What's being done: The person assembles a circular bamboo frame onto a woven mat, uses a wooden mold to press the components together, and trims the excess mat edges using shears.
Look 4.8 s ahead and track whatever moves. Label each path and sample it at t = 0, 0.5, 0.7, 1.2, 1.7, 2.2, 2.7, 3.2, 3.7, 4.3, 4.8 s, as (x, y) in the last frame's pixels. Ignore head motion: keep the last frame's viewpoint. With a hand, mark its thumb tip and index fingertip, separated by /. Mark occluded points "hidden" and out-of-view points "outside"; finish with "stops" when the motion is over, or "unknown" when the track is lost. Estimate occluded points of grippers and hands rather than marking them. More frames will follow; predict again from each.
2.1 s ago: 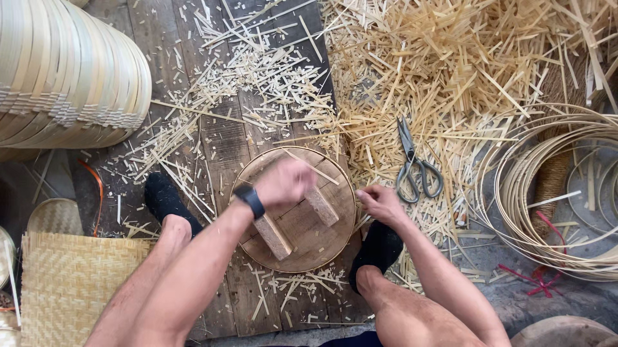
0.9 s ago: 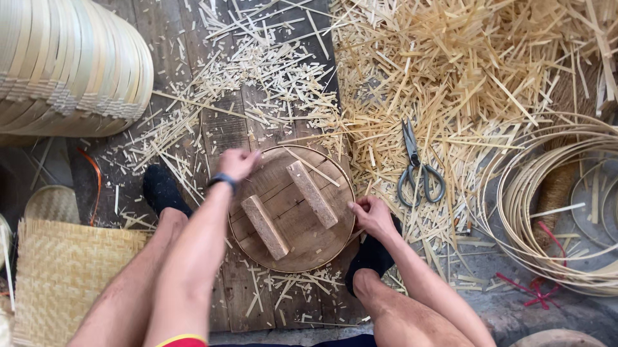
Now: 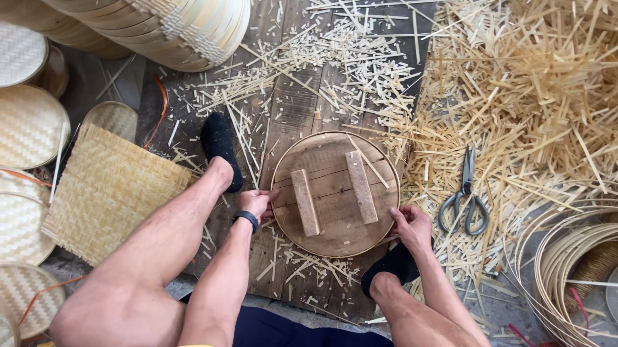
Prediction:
round wooden mold with two cleats: (335, 194) (358, 171) (360, 176) (366, 178) (411, 158) (449, 173) (454, 229) (407, 187) hidden hidden hidden
round woven bamboo tray: (335, 194) (358, 170) (358, 176) (361, 176) (392, 138) (457, 132) (391, 129) (350, 138) (374, 165) (376, 164) (380, 161)
left hand: (276, 191)/(274, 194) (320, 224)/(307, 221) (329, 227)/(326, 224) (320, 202)/(316, 198) (361, 169)/(340, 148) (413, 154)/(405, 121) (330, 94)/(320, 77) (270, 94)/(275, 104) (321, 102)/(321, 111) (320, 87)/(321, 86) (314, 94)/(294, 84)
right hand: (391, 211)/(395, 213) (404, 214)/(407, 213) (405, 218)/(409, 219) (421, 213)/(430, 211) (388, 164)/(411, 137) (418, 176)/(418, 153) (485, 223)/(456, 206) (453, 203)/(421, 190) (427, 227)/(427, 227) (424, 223)/(426, 226) (424, 221)/(425, 226)

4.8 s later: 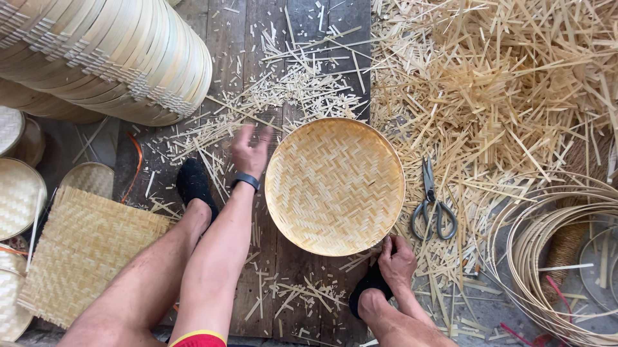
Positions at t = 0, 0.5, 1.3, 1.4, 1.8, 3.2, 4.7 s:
round woven bamboo tray: (335, 187) (335, 187) (329, 182) (317, 152) outside outside outside
left hand: (267, 132)/(247, 125) (277, 140)/(240, 118) (301, 249)/(302, 242) (269, 211)/(255, 211) outside outside (236, 188)/(223, 166)
right hand: (385, 236)/(388, 241) (386, 233)/(389, 236) (390, 229)/(391, 230) (390, 228)/(392, 228) (392, 230)/(394, 229) (394, 224)/(397, 222) (372, 221)/(369, 226)

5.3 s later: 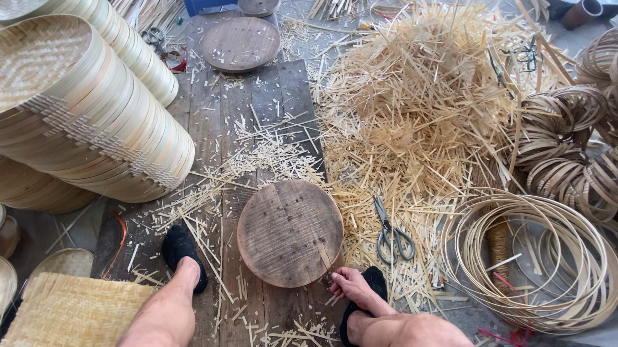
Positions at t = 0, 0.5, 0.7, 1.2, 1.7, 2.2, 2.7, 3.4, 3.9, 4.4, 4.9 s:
square woven bamboo mat: (77, 313) (77, 313) (77, 313) (172, 230) (285, 249) (280, 249) (277, 238) (280, 233) (304, 240) (278, 251) (278, 260)
left hand: (198, 276)/(187, 261) (196, 277)/(188, 264) (192, 276)/(186, 264) (198, 271)/(206, 242) (281, 303)/(287, 301) (229, 270)/(225, 271) (226, 260)/(223, 264) (237, 257)/(234, 263) (285, 278)/(281, 273) (225, 275)/(220, 272) (231, 279)/(212, 272)
right hand: (333, 273)/(332, 279) (339, 276)/(337, 279) (338, 276)/(335, 279) (340, 266)/(335, 270) (340, 252)/(340, 250) (329, 249)/(336, 244) (278, 265)/(274, 242) (280, 266)/(274, 242) (282, 269)/(273, 243) (283, 270)/(275, 244) (442, 276)/(464, 262)

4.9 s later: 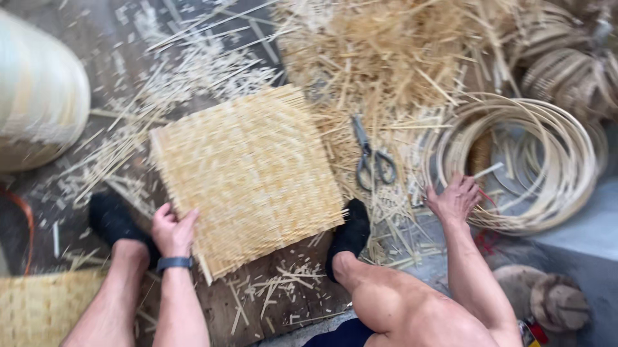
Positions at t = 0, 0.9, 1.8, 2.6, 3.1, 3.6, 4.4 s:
thin bamboo hoop: hidden (498, 152) (297, 172) (246, 171) (237, 174) (235, 170) (240, 175)
left hand: (196, 212)/(169, 206) (222, 182)/(200, 170) (163, 201)/(187, 225) (145, 204)/(161, 200) (175, 208)/(164, 201) (176, 203)/(166, 201) (180, 208)/(176, 207)
right hand: (430, 189)/(455, 175) (483, 219)/(484, 216) (413, 119)/(402, 145) (326, 145)/(326, 138) (298, 161)/(298, 141) (296, 157)/(299, 148) (301, 163)/(306, 157)

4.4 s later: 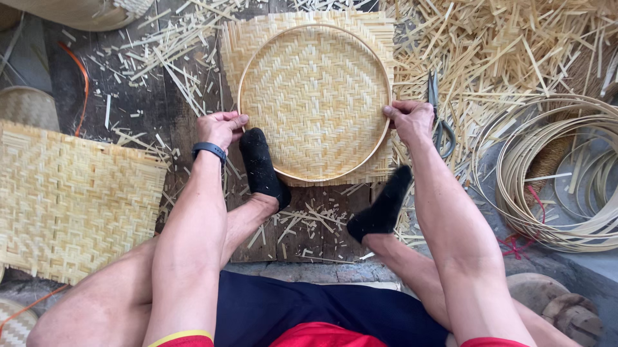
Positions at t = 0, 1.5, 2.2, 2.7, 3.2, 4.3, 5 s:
square woven bamboo mat: (312, 99) (315, 111) (312, 110) (312, 109) (307, 118) (300, 128) (312, 133)
thin bamboo hoop: (315, 103) (317, 110) (313, 109) (314, 110) (310, 118) (304, 127) (313, 131)
left hand: (245, 118)/(240, 116) (321, 27)/(319, 25) (325, 27)/(320, 25) (327, 27)/(319, 27) (321, 35)/(324, 33) (313, 37)/(302, 51) (250, 56)/(252, 78)
right hand: (386, 110)/(393, 105) (289, 182)/(293, 145) (304, 174)/(296, 144) (291, 181)/(301, 146) (331, 72)/(341, 50) (361, 30)/(364, 56) (257, 48)/(293, 62)

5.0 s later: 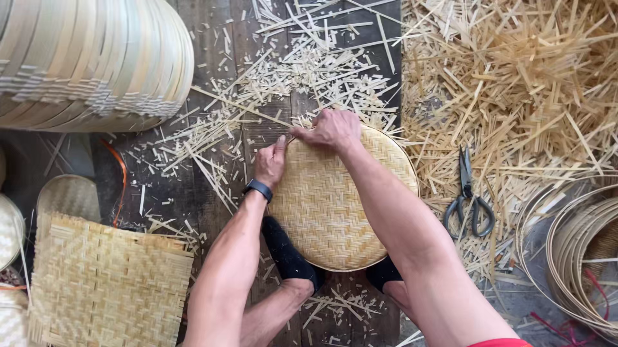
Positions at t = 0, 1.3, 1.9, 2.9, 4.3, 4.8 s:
round wooden mold with two cleats: hidden hidden (358, 194) (349, 203) (347, 216) (348, 216)
square woven bamboo mat: (340, 198) (347, 191) (364, 210) (347, 200) (346, 216) (348, 216)
thin bamboo hoop: (341, 198) (347, 191) (364, 219) (347, 201) (344, 214) (345, 214)
dark metal shears: (467, 196) (467, 196) (467, 196) hidden (471, 201) (410, 202)
left hand: (282, 135)/(283, 150) (271, 177)/(273, 194) (240, 190)/(264, 182) (337, 220)/(314, 191) (377, 234)/(374, 193) (380, 243)/(380, 202)
right hand: (289, 134)/(321, 140) (450, 241)/(445, 236) (513, 204)/(466, 187) (364, 199)/(371, 165) (458, 227)/(466, 223) (397, 210)/(402, 220)

